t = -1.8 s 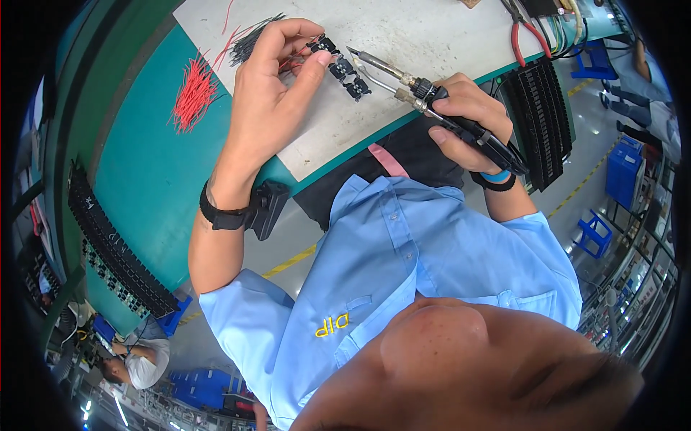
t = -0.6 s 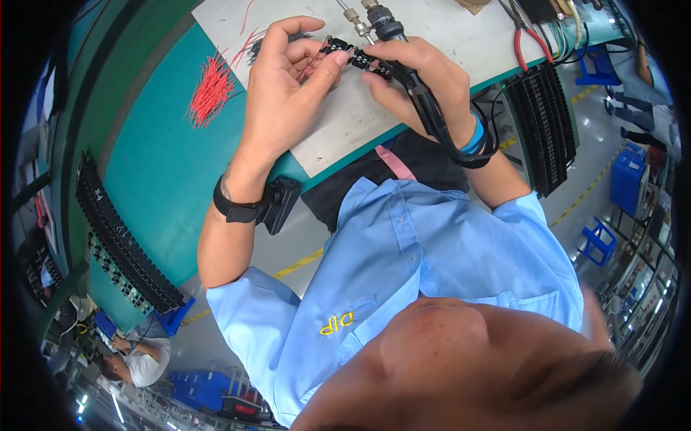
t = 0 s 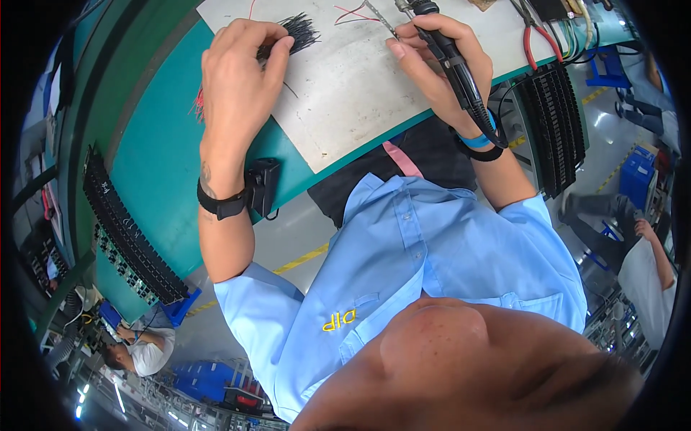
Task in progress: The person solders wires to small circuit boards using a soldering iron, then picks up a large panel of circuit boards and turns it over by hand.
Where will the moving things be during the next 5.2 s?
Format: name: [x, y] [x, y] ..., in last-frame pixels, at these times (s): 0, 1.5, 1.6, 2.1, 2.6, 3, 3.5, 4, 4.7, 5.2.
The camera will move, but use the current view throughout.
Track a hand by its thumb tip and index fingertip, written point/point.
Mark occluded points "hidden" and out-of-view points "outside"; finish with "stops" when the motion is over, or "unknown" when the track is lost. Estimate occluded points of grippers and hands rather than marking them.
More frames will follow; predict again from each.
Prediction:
black circuit board strip with wires: [381, 19] [380, 23] [383, 22] [381, 22] [380, 24] [383, 18] [378, 32] [374, 37] [370, 37] [366, 36]
black circuit board strip: [383, 18] [382, 21] [385, 21] [383, 21] [382, 23] [386, 18] [382, 28] [379, 33] [374, 33] [370, 33]
red and black wire pair: hidden hidden hidden hidden hidden hidden [354, 60] [377, 54] stops
left hand: [287, 41]/[279, 37] [229, 39]/[225, 34] [231, 44]/[229, 39] [278, 45]/[271, 41] [305, 31]/[301, 26] [312, 31]/[306, 24] [358, 54]/[350, 47] [369, 65]/[364, 60] [369, 64]/[359, 58] [366, 65]/[357, 58]
right hand: [398, 49]/[413, 17] [397, 50]/[413, 17] [399, 50]/[415, 17] [396, 48]/[416, 19] [395, 49]/[414, 18] [405, 40]/[424, 15] [406, 43]/[414, 17] [410, 57]/[419, 31] [397, 45]/[404, 20] [399, 61]/[411, 32]

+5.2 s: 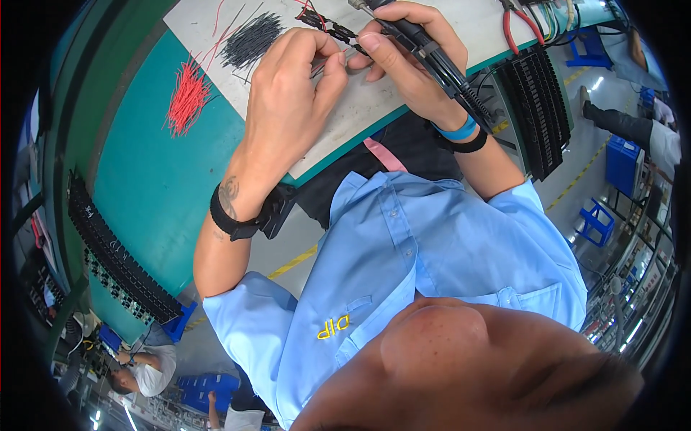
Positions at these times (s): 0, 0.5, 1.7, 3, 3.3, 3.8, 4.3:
soldering iron with solder feeder: [418, 43] [415, 45] [416, 46] [411, 46] [408, 45] [398, 51] [445, 65]
black circuit board strip with wires: [335, 31] [332, 32] [333, 30] [335, 31] [328, 33] [326, 39] [311, 42]
black circuit board strip: [339, 28] [337, 29] [336, 26] [337, 30] [330, 30] [331, 33] [317, 36]
red and black wire pair: [343, 51] [327, 63] [331, 60] [331, 53] [324, 58] hidden hidden
left hand: [338, 62]/[327, 56] [337, 62]/[326, 56] [338, 61]/[327, 55] [335, 55]/[331, 49] [336, 59]/[331, 48] [335, 57]/[329, 55] [314, 45]/[312, 57]
right hand: [371, 55]/[382, 23] [365, 44]/[371, 16] [364, 46]/[371, 15] [354, 63]/[374, 16] [351, 69]/[371, 20] [347, 71]/[363, 24] [420, 82]/[429, 45]

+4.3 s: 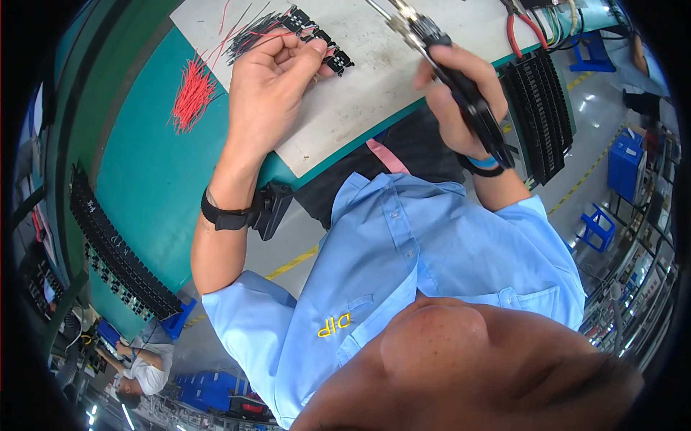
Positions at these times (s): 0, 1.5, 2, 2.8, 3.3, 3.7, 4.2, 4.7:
soldering iron with solder feeder: [448, 67] [437, 97] [504, 28] [444, 36] [449, 34] [449, 31] [454, 38] [441, 39]
black circuit board strip with wires: [316, 42] [315, 44] [317, 43] [344, 33] [349, 53] [346, 53] [335, 34] [336, 34]
black circuit board strip: [322, 37] [321, 38] [324, 37] [345, 25] [356, 58] [354, 58] [343, 38] [345, 38]
red and black wire pair: hidden hidden hidden hidden [372, 60] [372, 58] [367, 37] [365, 37]
left hand: [319, 45]/[317, 57] [321, 50]/[315, 49] [322, 49]/[317, 50] [300, 28]/[305, 17] [329, 66]/[332, 53] [328, 65]/[334, 56] [318, 49]/[322, 39] [317, 47]/[320, 39]
right hand: [423, 84]/[433, 47] [429, 129]/[428, 99] [483, 20]/[496, 2] [388, 39]/[406, 3] [392, 39]/[418, 7] [381, 18]/outside [392, 38]/outside [381, 49]/[418, 4]

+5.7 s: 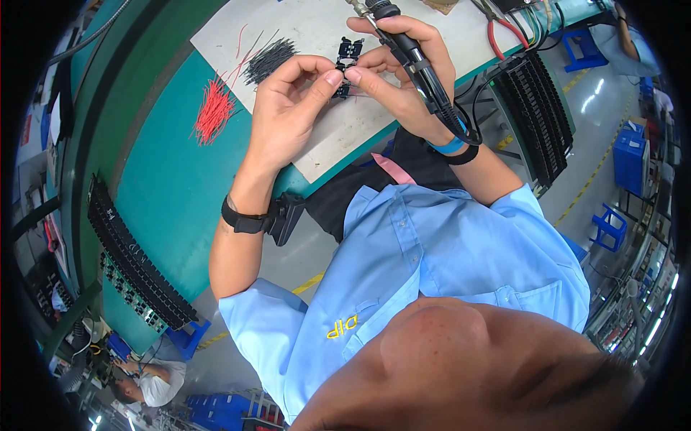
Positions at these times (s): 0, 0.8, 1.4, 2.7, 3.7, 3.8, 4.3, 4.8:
soldering iron with solder feeder: [408, 54] [401, 47] [402, 42] [391, 47] [394, 46] [392, 45] [395, 41] [455, 37]
black circuit board strip with wires: [341, 67] [338, 68] [339, 67] [336, 58] [341, 57] [339, 57] [338, 51] [315, 40]
black circuit board strip: [350, 67] [346, 67] [348, 67] [338, 59] [343, 59] [341, 59] [352, 51] [406, 29]
red and black wire pair: hidden hidden hidden [362, 42] [365, 44] [363, 43] [360, 43] [338, 26]
left hand: [336, 76]/[337, 70] [330, 70]/[340, 71] [331, 66]/[341, 66] [320, 79]/[322, 79] [328, 79]/[329, 79] [327, 77]/[330, 78] [332, 74]/[339, 74] [316, 61]/[322, 63]
right hand: [355, 74]/[378, 21] [355, 73]/[377, 19] [357, 70]/[378, 18] [347, 81]/[371, 26] [350, 81]/[374, 25] [350, 81]/[372, 24] [351, 77]/[376, 19] [403, 50]/[436, 9]

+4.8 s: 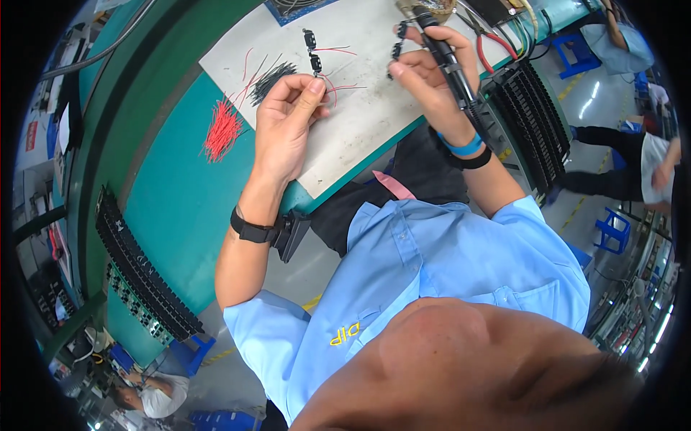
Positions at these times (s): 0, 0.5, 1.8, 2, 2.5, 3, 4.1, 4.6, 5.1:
soldering iron with solder feeder: [443, 54] [412, 57] [403, 67] [408, 66] [418, 68] [381, 78] [381, 82] [398, 76] [397, 77]
black circuit board strip with wires: [315, 62] [240, 60] [173, 124] [179, 118] stops
black circuit board strip: [397, 50] [363, 64] [358, 75] [361, 75] [365, 75] [352, 77] [349, 78] [356, 73] [355, 75]
red and black wire pair: [336, 50] [262, 51] [183, 115] [189, 111] stops
left hand: [316, 82]/[322, 84] [236, 77]/[238, 77] [161, 130]/[162, 129] [171, 120]/[164, 119] [283, 92]/[278, 85] [291, 87]/[286, 86] [245, 96]/[240, 94] [226, 129]/[223, 123] [234, 125]/[229, 126]
right hand: [396, 70]/[424, 29] [384, 72]/[392, 41] [383, 78]/[383, 50] [388, 76]/[389, 49] [393, 71]/[391, 51] [364, 80]/[353, 61] [369, 72]/[354, 56] [369, 79]/[366, 58] [370, 79]/[366, 58]

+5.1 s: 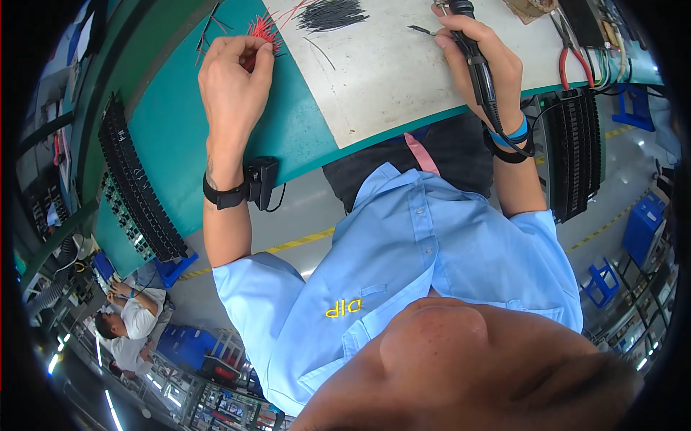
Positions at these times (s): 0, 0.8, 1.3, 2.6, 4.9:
soldering iron with solder feeder: [471, 51] [499, 58] [486, 57] [483, 59] hidden
black circuit board strip: [424, 31] [438, 28] [421, 34] [416, 38] hidden
red and black wire pair: hidden [297, 16] [385, 38] [390, 35] [389, 33]
left hand: [268, 47]/[263, 46] [299, 23]/[294, 20] [382, 43]/[375, 38] [386, 40]/[379, 36] [386, 39]/[374, 38]
right hand: [439, 40]/[443, 18] [451, 38]/[464, 8] [440, 36]/[453, 3] [433, 42]/[447, 6] unknown

